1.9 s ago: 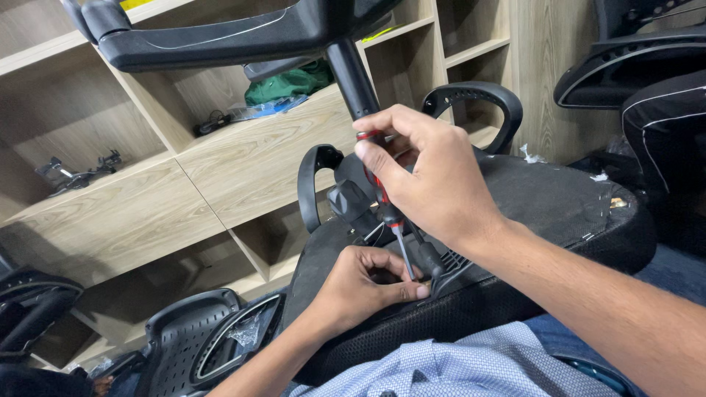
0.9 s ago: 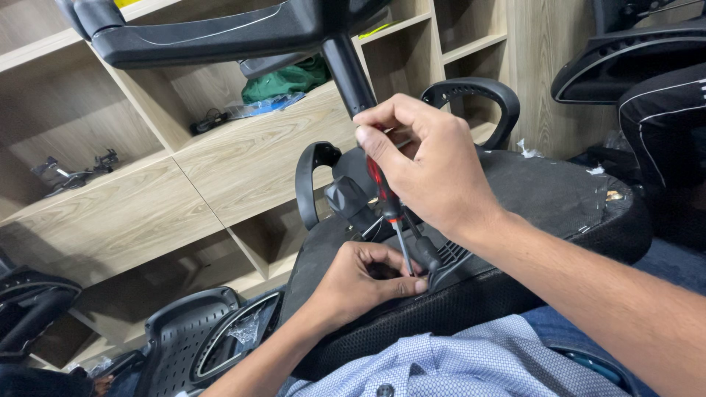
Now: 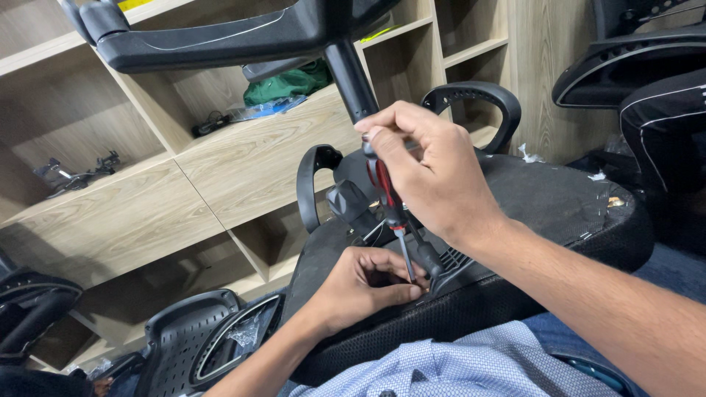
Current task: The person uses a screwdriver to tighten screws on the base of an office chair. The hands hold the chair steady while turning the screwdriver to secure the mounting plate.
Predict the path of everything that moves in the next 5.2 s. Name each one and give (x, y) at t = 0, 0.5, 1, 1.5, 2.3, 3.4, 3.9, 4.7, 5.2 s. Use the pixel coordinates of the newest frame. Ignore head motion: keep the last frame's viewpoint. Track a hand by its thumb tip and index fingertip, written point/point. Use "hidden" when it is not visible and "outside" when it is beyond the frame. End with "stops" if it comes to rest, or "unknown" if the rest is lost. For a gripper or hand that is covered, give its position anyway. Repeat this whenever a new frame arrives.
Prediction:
right hand: (370, 136)/(359, 137) (360, 137)/(357, 135) (358, 139)/(360, 135) (358, 142)/(363, 138) (362, 144)/(355, 134) (367, 146)/(359, 140) (363, 139)/(355, 138) (354, 156)/(375, 142) (357, 153)/(360, 140)

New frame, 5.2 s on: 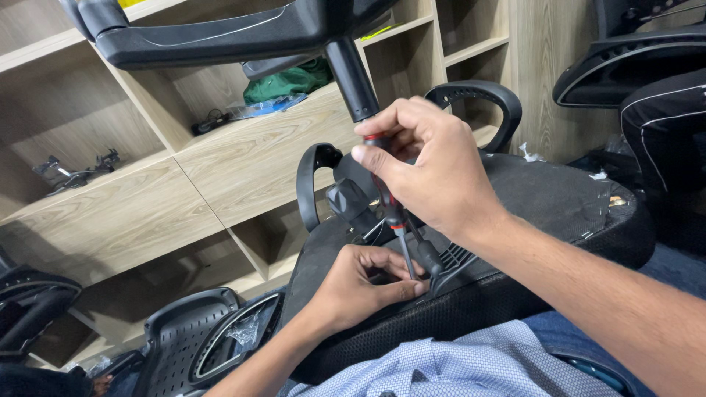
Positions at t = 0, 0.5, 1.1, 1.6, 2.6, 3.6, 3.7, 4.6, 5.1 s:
right hand: (356, 152)/(359, 138) (357, 138)/(361, 125) (367, 140)/(365, 140) (366, 143)/(361, 141) (354, 154)/(362, 138) (367, 146)/(365, 138) (372, 140)/(368, 131) (363, 156)/(371, 144) (371, 151)/(387, 143)

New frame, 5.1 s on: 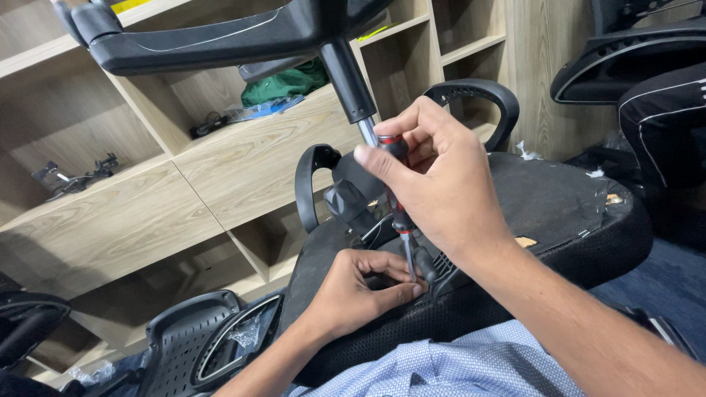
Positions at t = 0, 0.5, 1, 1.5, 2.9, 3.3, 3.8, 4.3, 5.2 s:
right hand: (365, 153)/(382, 146) (370, 149)/(387, 138) (374, 141)/(386, 137) (379, 138)/(395, 127) (381, 139)/(384, 129) (386, 132)/(382, 130) (390, 132)/(383, 138) (383, 139)/(392, 129) (378, 151)/(392, 132)

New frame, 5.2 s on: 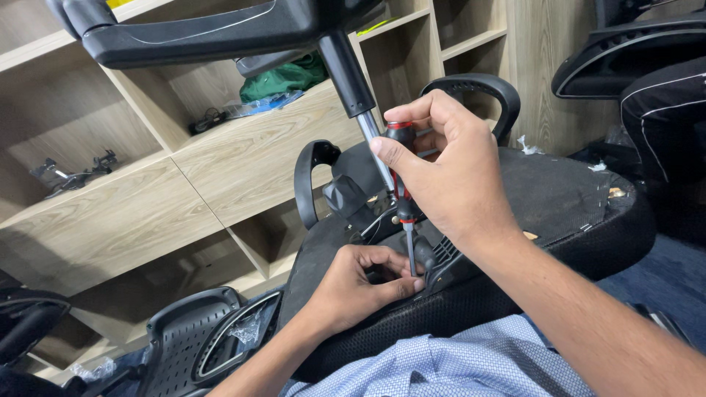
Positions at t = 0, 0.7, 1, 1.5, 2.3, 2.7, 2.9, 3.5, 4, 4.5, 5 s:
red and black screwdriver: (406, 201) (391, 212) (424, 222) (480, 278) (427, 182) (479, 157) (491, 155) (473, 169) stops
black office chair with wheeled base: (421, 208) (421, 208) (421, 208) (424, 211) (386, 217) (436, 218) (448, 218) (440, 233) (436, 231) stops
left hand: (420, 286)/(417, 281) (417, 282)/(417, 274) (334, 212)/(339, 208) (356, 185)/(357, 179) (343, 166)/(335, 158) (403, 178)/(378, 159) (427, 175)/(397, 162) (415, 176)/(418, 176) (416, 165)/(414, 175) (413, 183)/(421, 177) (412, 181)/(418, 179)
right hand: (376, 144)/(390, 124) (362, 149)/(370, 144) (395, 97)/(385, 130) (392, 228)/(393, 215) (418, 205)/(407, 186) (462, 186)/(445, 163) (470, 184)/(456, 162) (458, 85)/(432, 128) (474, 84)/(454, 145) (487, 75)/(458, 139) (479, 80)/(456, 94)

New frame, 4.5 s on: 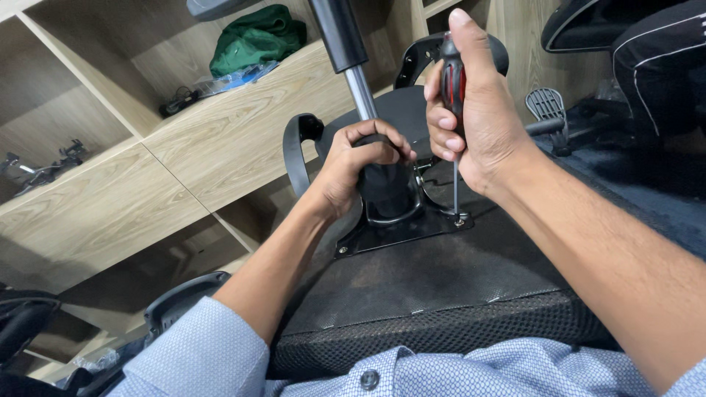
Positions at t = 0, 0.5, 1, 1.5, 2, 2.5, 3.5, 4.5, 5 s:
red and black screwdriver: (456, 124) (454, 127) (446, 130) (442, 134) (430, 139) (436, 134) (437, 136) (448, 130) (451, 128)
left hand: (391, 155)/(400, 146) (391, 152)/(397, 149) (394, 140)/(395, 145) (397, 138)/(402, 142) (392, 142)/(394, 144) (389, 132)/(389, 144) (391, 126)/(380, 133) (407, 153)/(378, 142) (411, 170)/(399, 141)
right hand: (466, 16)/(436, 99) (457, 25)/(433, 46) (405, 42)/(412, 40) (423, 38)/(412, 45) (401, 46)/(397, 47) (402, 56)/(408, 45) (423, 40)/(408, 44) (417, 50)/(435, 27) (438, 50)/(438, 46)

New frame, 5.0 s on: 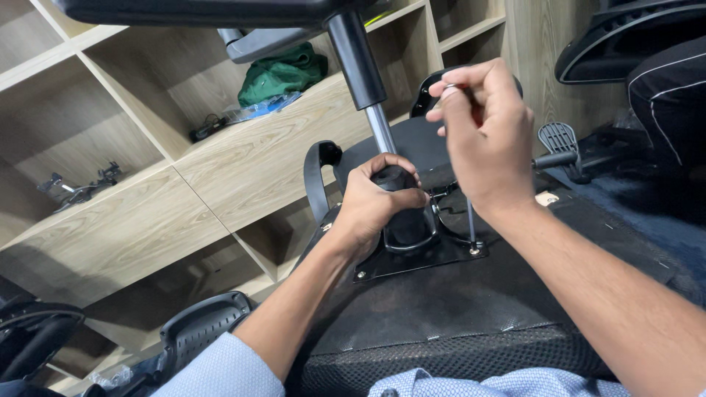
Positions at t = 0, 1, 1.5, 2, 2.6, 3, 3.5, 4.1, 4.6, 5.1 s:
red and black screwdriver: (466, 165) (465, 165) (461, 170) (454, 170) (453, 173) (455, 172) (460, 165) (463, 162) (459, 165) (454, 169)
left hand: (427, 202)/(417, 174) (424, 192)/(407, 172) (414, 242)/(386, 215) (456, 273)/(441, 254) (479, 249)/(469, 237) (480, 249)/(467, 239) (479, 248)/(473, 238) stops
right hand: (453, 98)/(454, 94) (428, 101)/(450, 86) (422, 105)/(444, 90) (423, 101)/(427, 86) (409, 107)/(426, 92) (441, 94)/(436, 90) (454, 77)/(438, 85) (454, 81)/(441, 81) (427, 97)/(432, 90) (417, 95)/(422, 99)

